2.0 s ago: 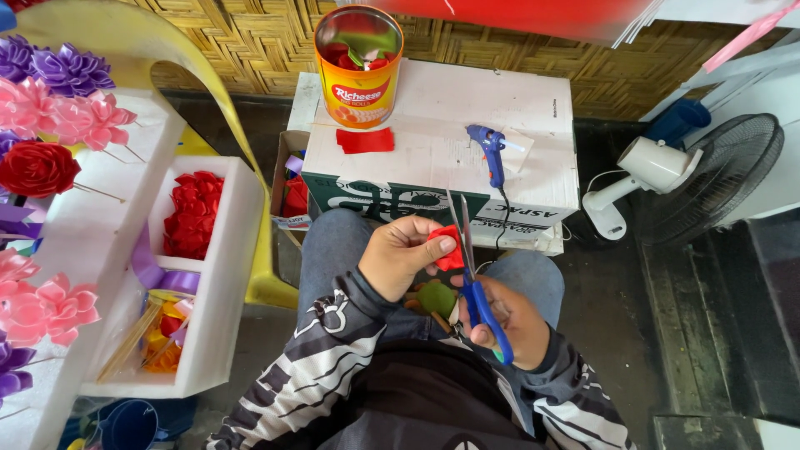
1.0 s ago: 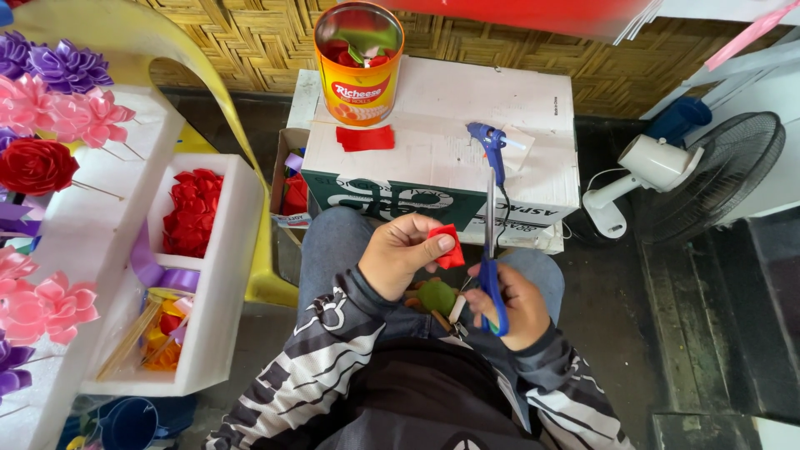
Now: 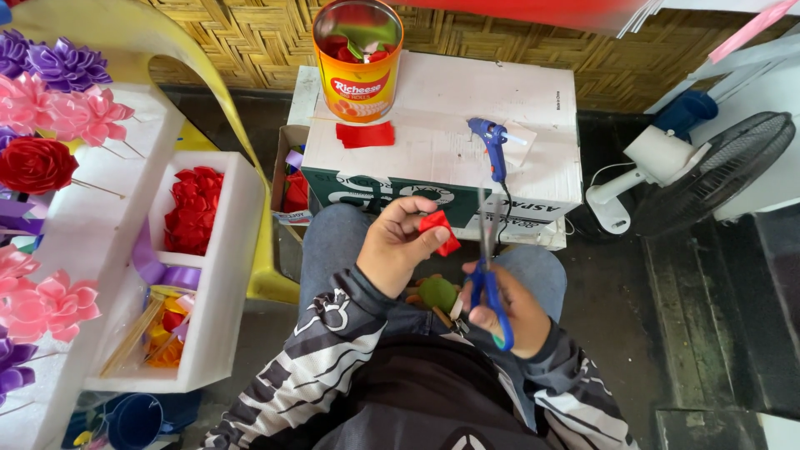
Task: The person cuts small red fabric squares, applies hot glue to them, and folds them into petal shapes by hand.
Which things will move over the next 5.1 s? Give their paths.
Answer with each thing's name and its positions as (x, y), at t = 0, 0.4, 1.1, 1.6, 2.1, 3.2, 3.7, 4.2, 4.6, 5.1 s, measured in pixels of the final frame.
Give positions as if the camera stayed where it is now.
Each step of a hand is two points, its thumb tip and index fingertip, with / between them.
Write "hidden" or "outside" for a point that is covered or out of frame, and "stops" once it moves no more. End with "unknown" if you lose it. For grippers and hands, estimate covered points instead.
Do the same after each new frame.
blue-handled scissors: (485, 265) (534, 246) (621, 265) (583, 375) (614, 333) (570, 221) (587, 273) (563, 179) (552, 163) (552, 163)
blue hot glue gun: (492, 144) (492, 144) (492, 144) (492, 144) (492, 144) (492, 144) (492, 144) (492, 144) (495, 129) (480, 122)
folded red fabric petal: (439, 233) (421, 231) (398, 201) hidden hidden hidden hidden hidden hidden hidden
red fabric piece: hidden hidden hidden hidden hidden (416, 148) (440, 179) (440, 174) stops
left hand: (453, 231)/(438, 206) (418, 222)/(419, 208) (385, 190)/(394, 178) (357, 41)/(363, 21) (364, 134)/(376, 122) (409, 152)/(404, 151) (415, 160)/(427, 155) (441, 190)/(434, 173) (445, 189)/(445, 177) (444, 194)/(444, 172)
right hand: (467, 315)/(465, 268) (507, 281)/(523, 244) (591, 286)/(601, 270) (573, 362)/(568, 372) (588, 333)/(592, 341) (610, 235)/(548, 230) (593, 304)/(570, 286) (558, 207)/(570, 186) (508, 189)/(529, 163) (485, 174)/(492, 186)

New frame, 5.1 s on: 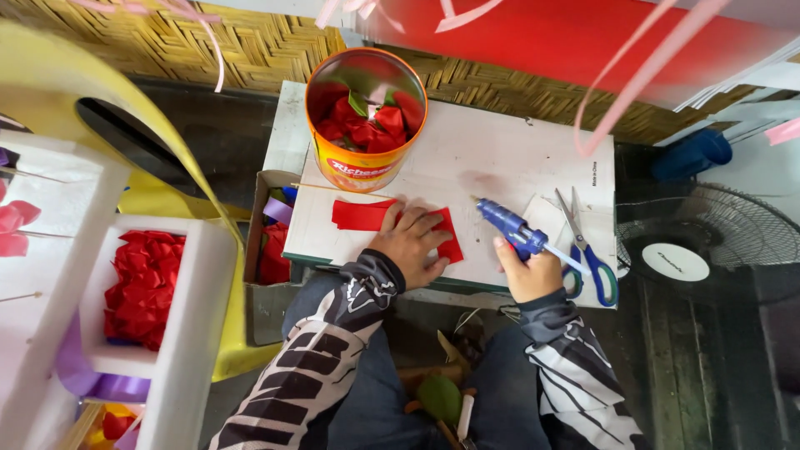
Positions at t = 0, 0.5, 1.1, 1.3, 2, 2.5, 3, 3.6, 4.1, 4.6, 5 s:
blue hot glue gun: (512, 229) (485, 232) (484, 229) (483, 228) (487, 233) (488, 237) (493, 248) (498, 259) (500, 270) (531, 228) (518, 235)
left hand: (446, 260)/(448, 235) (445, 263)/(445, 239) (446, 263)/(445, 240) (445, 261)/(445, 239) (447, 262)/(445, 238) (445, 262)/(445, 236) (444, 262)/(444, 236) (444, 262)/(444, 236) (443, 263)/(444, 235) (437, 245)/(433, 221) (432, 237)/(422, 211)
right hand: (496, 242)/(503, 255) (474, 244)/(493, 247) (472, 239)/(494, 245) (471, 237)/(493, 241) (476, 243)/(498, 245) (479, 249)/(500, 250) (487, 261)/(507, 262) (491, 275)/(512, 276) (494, 283)/(516, 289) (517, 245)/(525, 250) (503, 254)/(530, 233)

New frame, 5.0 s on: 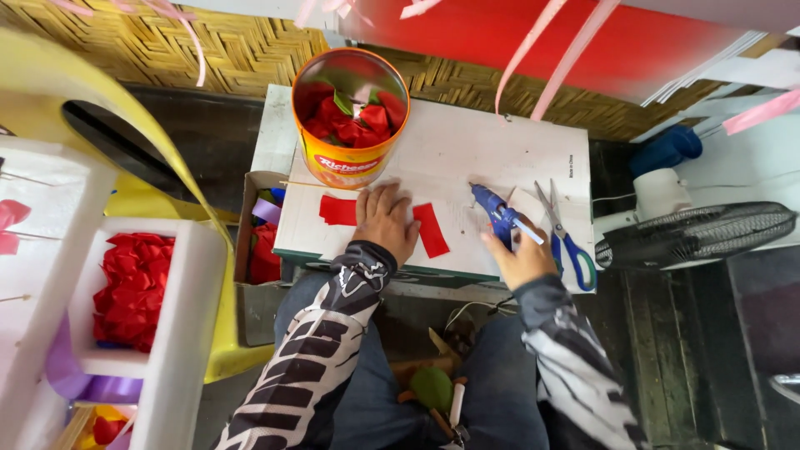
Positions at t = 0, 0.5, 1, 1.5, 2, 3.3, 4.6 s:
blue hot glue gun: (498, 212) (516, 231) stops
red fabric piece: (430, 230) (430, 230) (465, 257) (420, 268) (440, 275) (423, 275) (423, 275)
left hand: (419, 223)/(408, 198) (414, 213)/(415, 207) (468, 224)/(467, 215) (439, 245)/(441, 230) (454, 259)/(455, 250) (423, 260)/(430, 262) (411, 265)/(434, 266)
right hand: (485, 235)/(511, 216) (501, 356)/(507, 340) (486, 292)/(519, 250) (477, 309)/(466, 303) (461, 267)/(458, 259) (450, 276)/(445, 276) (464, 293)/(446, 273)

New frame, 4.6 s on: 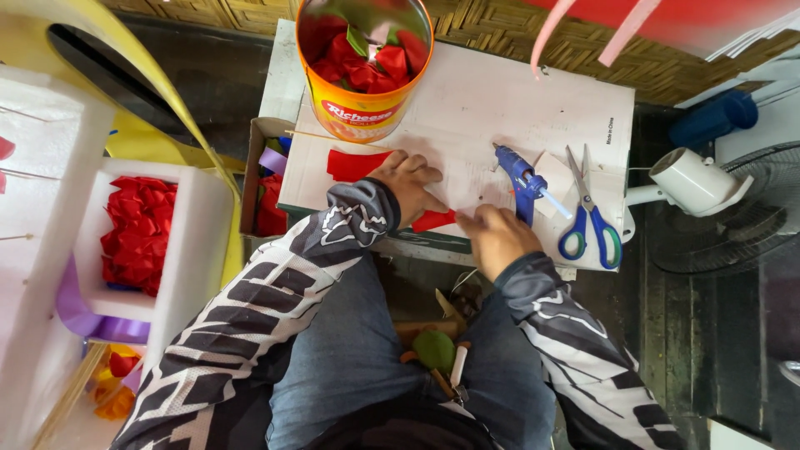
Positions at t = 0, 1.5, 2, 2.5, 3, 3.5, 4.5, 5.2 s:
red fabric piece: (434, 220) (476, 245) (498, 256) (502, 260) (498, 260) (502, 256) (512, 268) (517, 266)
left hand: (422, 208)/(446, 210) (472, 256)/(465, 199) (494, 279)/(489, 221) (498, 279)/(493, 221) (510, 296)/(495, 218) (509, 294)/(496, 218) (501, 287)/(480, 201) (510, 292)/(486, 210)
right hand: (474, 240)/(458, 219) (482, 278)/(510, 242) (522, 292)/(513, 270) (527, 292)/(519, 283) (528, 289)/(518, 282) (531, 288)/(519, 294) (514, 311)/(512, 311) (522, 291)/(525, 294)

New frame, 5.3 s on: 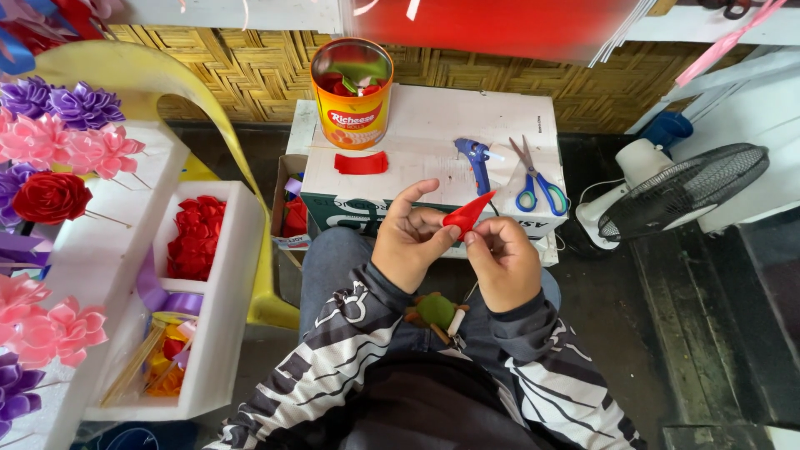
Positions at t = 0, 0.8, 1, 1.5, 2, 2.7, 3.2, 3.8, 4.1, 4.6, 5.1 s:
red fabric piece: (466, 216) (466, 215) (463, 217) (459, 242) (464, 244) (464, 246) (469, 243) (468, 269) (466, 252) (470, 264) (467, 262)
left hand: (462, 232)/(437, 182) (460, 233)/(438, 189) (458, 231)/(439, 193) (464, 240)/(465, 239) (464, 236)/(467, 235) (460, 233)/(463, 234) (470, 236)/(476, 228) (475, 248)/(475, 250) (464, 229)/(467, 240) (473, 243)/(471, 247) (474, 251)/(472, 251)
right hand: (472, 232)/(474, 230) (470, 234)/(471, 231) (499, 217)/(491, 205) (475, 223)/(474, 216) (486, 227)/(487, 221) (488, 249)/(472, 237) (478, 247)/(477, 246) (470, 259)/(478, 262) (515, 240)/(495, 242) (479, 261)/(481, 267) (481, 260)/(482, 265)

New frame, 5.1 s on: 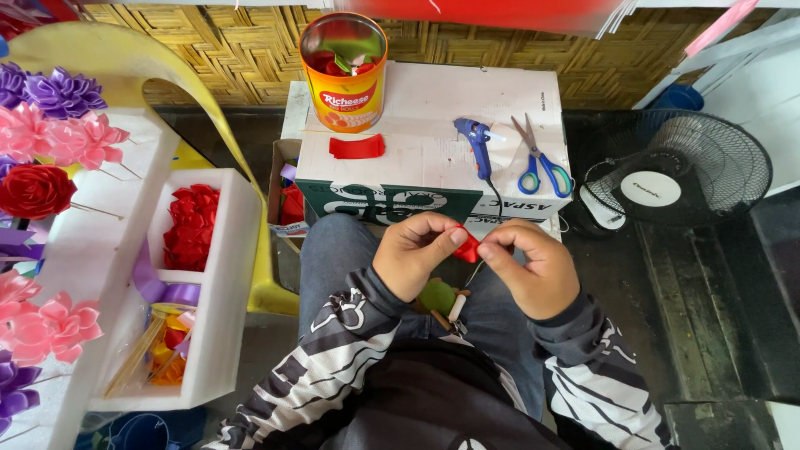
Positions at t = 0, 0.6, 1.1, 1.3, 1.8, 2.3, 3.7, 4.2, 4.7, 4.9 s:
blue-handled scissors: (534, 154) (534, 154) (534, 154) (534, 154) (534, 166) (508, 234) (443, 268) (436, 262) (494, 246) (530, 253)
red fabric piece: (466, 249) (464, 244) (449, 234) (423, 226) (403, 219) (413, 231) (426, 240) (428, 239) (408, 226) (392, 213)
left hand: (473, 237)/(472, 237) (464, 227)/(463, 230) (467, 241)/(458, 234) (438, 231)/(430, 224) (415, 228)/(410, 225) (428, 237)/(423, 235) (435, 235)/(436, 237) (438, 234)/(437, 237) (415, 221)/(416, 224) (394, 211)/(396, 214)
right hand: (480, 246)/(481, 251) (486, 251)/(482, 248) (464, 247)/(466, 251) (527, 187)/(531, 188) (534, 190)/(552, 183) (511, 293)/(502, 235) (452, 331)/(448, 266) (441, 324)/(441, 265) (473, 274)/(486, 252) (499, 275)/(516, 261)

